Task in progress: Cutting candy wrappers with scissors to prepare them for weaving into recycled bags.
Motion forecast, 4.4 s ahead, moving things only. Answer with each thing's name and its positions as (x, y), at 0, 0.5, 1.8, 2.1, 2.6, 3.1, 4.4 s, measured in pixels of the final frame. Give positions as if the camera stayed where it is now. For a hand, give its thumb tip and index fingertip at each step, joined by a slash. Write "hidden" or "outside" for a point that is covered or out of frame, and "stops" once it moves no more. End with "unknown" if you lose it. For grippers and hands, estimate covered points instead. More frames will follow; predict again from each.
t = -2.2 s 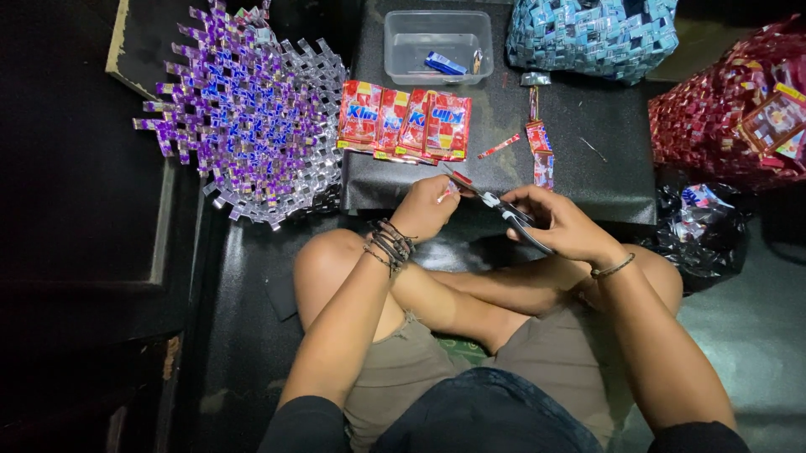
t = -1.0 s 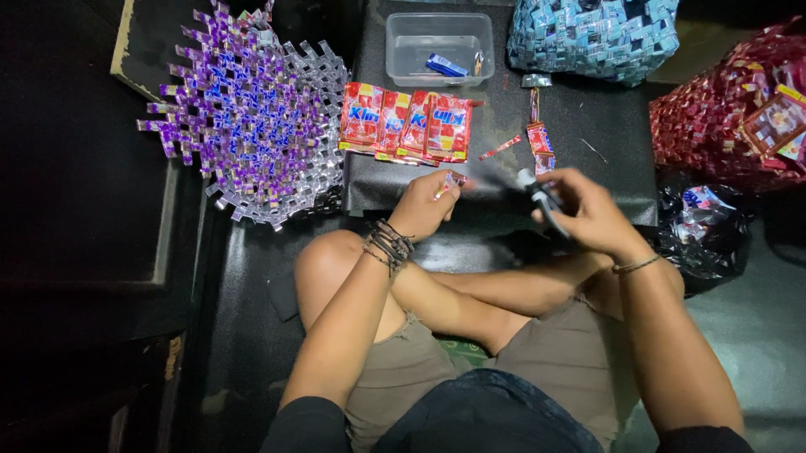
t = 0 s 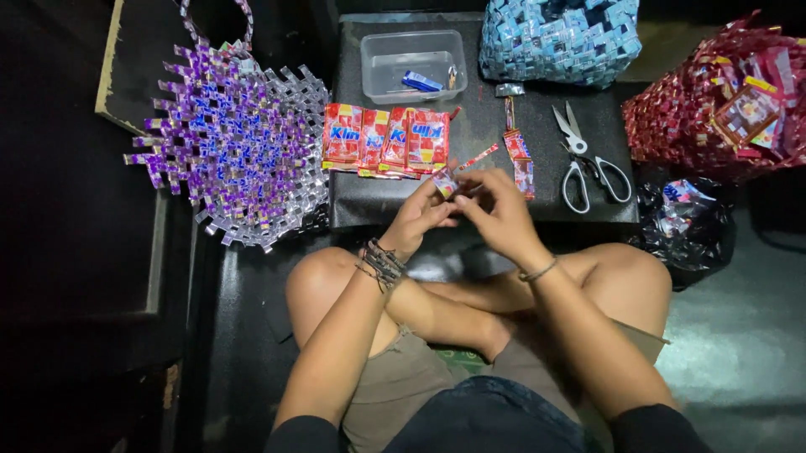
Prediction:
pink and silver wrapper piece: (446, 185) (461, 152) (481, 137) stops
red and yellow wrapper piece: (524, 180) (524, 180) (522, 172) (513, 179) (448, 188) (439, 186) (446, 186)
left hand: (449, 205)/(453, 167) (423, 181)/(436, 165) (441, 189)/(444, 179) (445, 191)/(448, 180) (439, 185)/(439, 187) (438, 184)/(437, 191) (444, 187)/(442, 193)
right hand: (456, 200)/(457, 177) (470, 158)/(469, 160) (513, 186)/(528, 166) (504, 210)/(514, 188) (456, 192)/(462, 180) (445, 190)/(450, 180) (458, 182)/(455, 190)

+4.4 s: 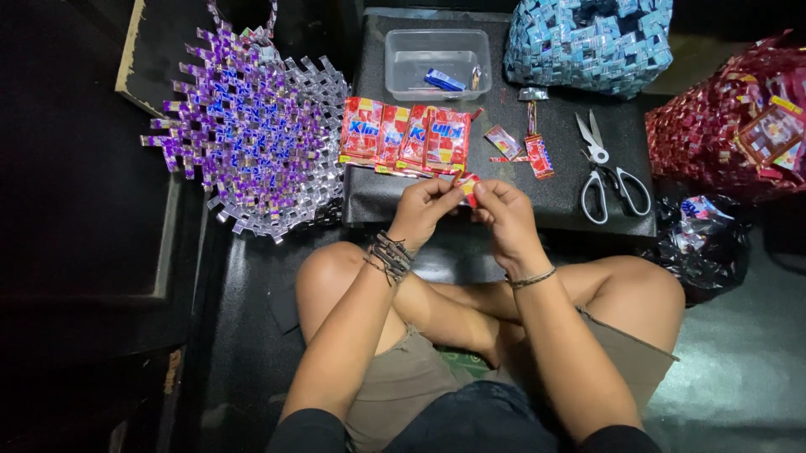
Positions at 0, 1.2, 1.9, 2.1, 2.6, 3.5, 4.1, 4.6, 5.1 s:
black and white scissors: (602, 164) (602, 164) (602, 164) (602, 164) (602, 164) (609, 160) (604, 160) (599, 181) (539, 214)
red and yellow wrapper piece: (467, 189) (472, 190) (482, 202) (480, 204) (465, 206) (463, 190) (464, 190) (460, 188) (468, 199)
left hand: (464, 189)/(460, 196) (471, 201)/(477, 182) (473, 197)/(490, 201) (479, 204)/(497, 198) (478, 198)/(474, 220) (464, 199)/(480, 199) (465, 203)/(474, 221) (461, 200)/(470, 216) (467, 215)/(487, 209)
right hand: (477, 185)/(474, 193) (478, 195)/(471, 207) (486, 209)/(478, 216) (486, 215)/(477, 224) (461, 242)/(457, 220) (607, 195)/(623, 180) (600, 201)/(627, 154) (618, 227)/(604, 179) (555, 252)/(533, 207)

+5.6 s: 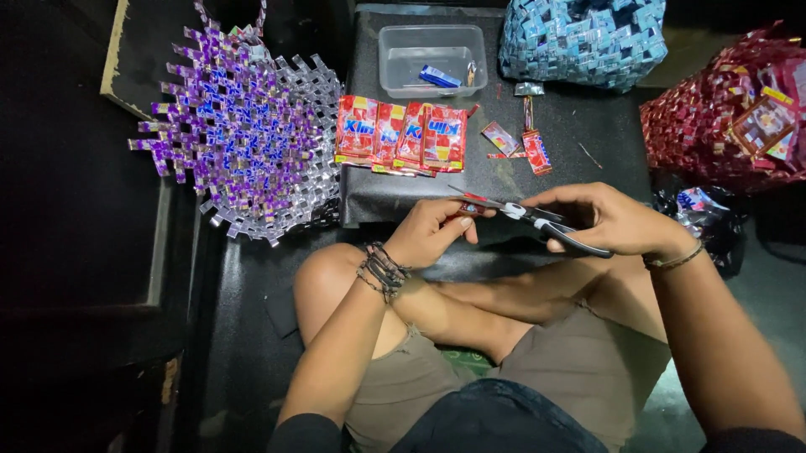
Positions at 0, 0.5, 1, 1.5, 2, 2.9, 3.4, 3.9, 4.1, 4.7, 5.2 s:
black and white scissors: (524, 215) (528, 216) (528, 217) (576, 163) stops
red and yellow wrapper piece: (472, 206) (474, 209) (473, 208) (459, 189) (456, 185) (485, 170) (460, 181) (444, 173) (449, 184) (468, 187) (458, 189)
left hand: (468, 220)/(474, 239) (471, 220)/(494, 214) (469, 220)/(494, 214) (463, 202)/(479, 183) (466, 201)/(467, 161) (459, 191)/(457, 161) (467, 196)/(456, 197) (442, 180)/(447, 186) (441, 184)/(448, 188) (467, 194)/(473, 191) (458, 186)/(462, 195)
right hand: (546, 249)/(518, 208) (549, 246)/(523, 209) (547, 245)/(523, 214) (580, 195)/(588, 156) (569, 190)/(585, 156) (499, 159)/(500, 168) (465, 175)/(466, 178) (445, 199)/(452, 192) (444, 204)/(448, 205) (475, 201)/(477, 209) (455, 215)/(458, 210)

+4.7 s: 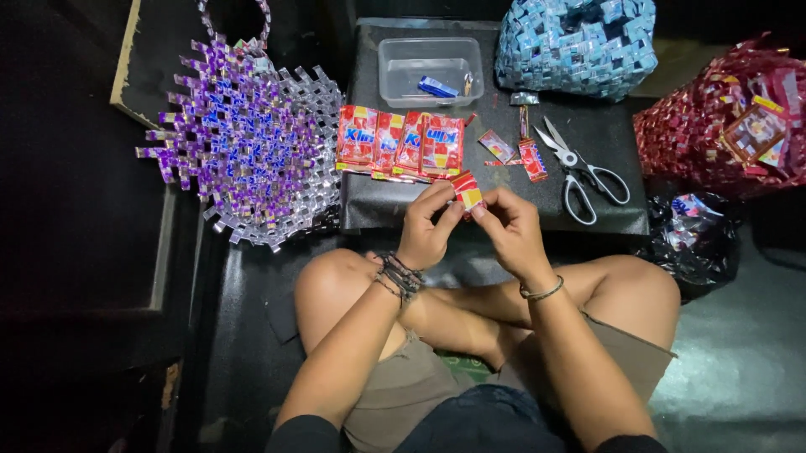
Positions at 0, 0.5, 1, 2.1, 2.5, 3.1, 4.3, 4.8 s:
black and white scissors: (574, 166) (574, 166) (574, 166) (577, 165) (554, 197) (520, 213) stops
red and yellow wrapper piece: (467, 193) (457, 195) (455, 195) (445, 182) (452, 186) (464, 201) stops
left hand: (466, 199)/(472, 197) (458, 192)/(462, 201) (447, 189)/(467, 201) (442, 190)/(456, 186) (452, 195)/(463, 201) (462, 208)/(463, 224) (465, 208)/(469, 218) (459, 208)/(462, 223)
right hand: (474, 207)/(476, 214) (455, 220)/(458, 215) (462, 211)/(461, 213) (579, 207)/(597, 167) (576, 233)/(561, 191) (544, 238)/(523, 207) stops

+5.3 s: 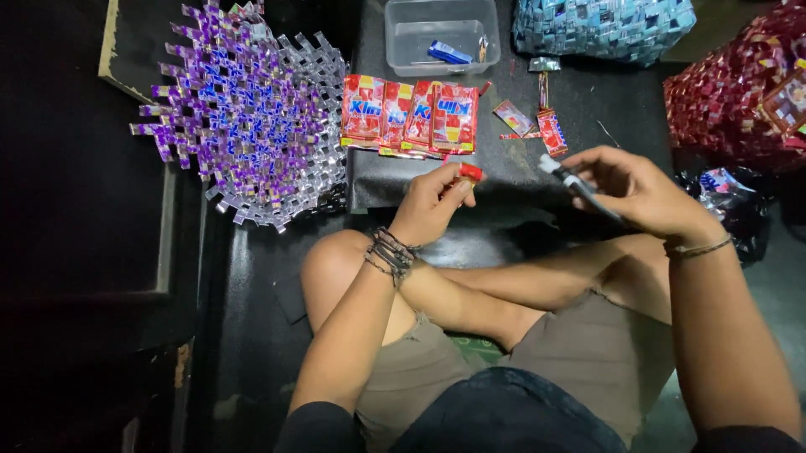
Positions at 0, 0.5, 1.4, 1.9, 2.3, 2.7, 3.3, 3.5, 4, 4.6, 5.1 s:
black and white scissors: (559, 171) (600, 149) stops
red and yellow wrapper piece: (470, 174) (464, 169) (469, 156) (519, 121) (508, 131) (491, 156) (496, 153) (490, 158) (493, 158) (478, 166) (493, 156)
left hand: (466, 183)/(479, 183) (465, 176)/(477, 166) (484, 182)/(487, 147) (491, 152)/(487, 129) (501, 131)/(521, 98) (469, 154)/(475, 142) (481, 153)/(485, 162) (473, 150)/(474, 161) (488, 158)/(493, 151) (458, 151)/(467, 147) (478, 152)/(489, 156)
right hand: (581, 197)/(562, 169) (611, 182)/(621, 142) (475, 169)/(478, 158) (530, 132)/(534, 136) (512, 140)/(512, 146) (481, 171)/(503, 157) (517, 162)/(521, 150) (505, 163)/(508, 158) (497, 162)/(494, 174) (495, 163)/(489, 166) (515, 144)/(507, 155)

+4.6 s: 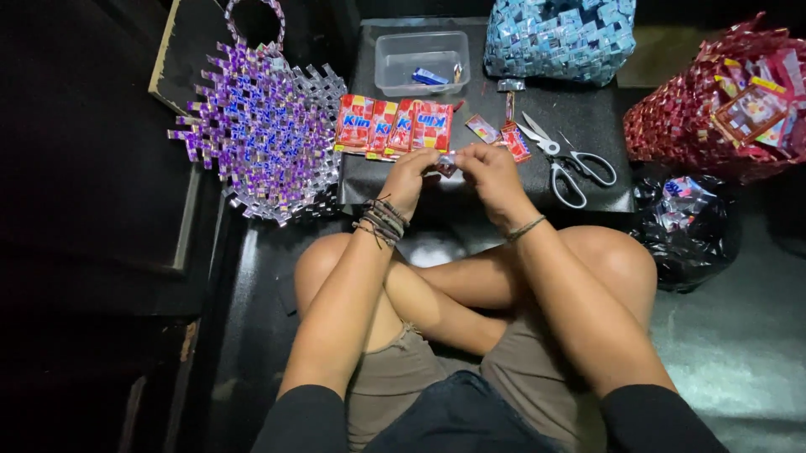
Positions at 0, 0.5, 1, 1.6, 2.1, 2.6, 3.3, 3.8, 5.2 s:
red and yellow wrapper piece: (447, 164) (454, 150) (443, 160) (455, 155) (462, 178) (468, 172) (456, 169) (447, 143) (443, 153)
left hand: (433, 152)/(441, 149) (442, 148)/(453, 152) (437, 156)/(445, 152) (448, 159)/(453, 148) (460, 158)/(463, 174) (463, 159)/(462, 145) (451, 164)/(454, 158) (443, 152)/(436, 149) (440, 156)/(438, 166)
right hand: (458, 158)/(454, 161) (471, 139)/(466, 149) (455, 158)/(453, 160) (465, 153)/(461, 150) (472, 174)/(475, 187) (473, 183)/(475, 172) (451, 175)/(462, 181) (461, 148)/(448, 158) (448, 160)/(451, 168)

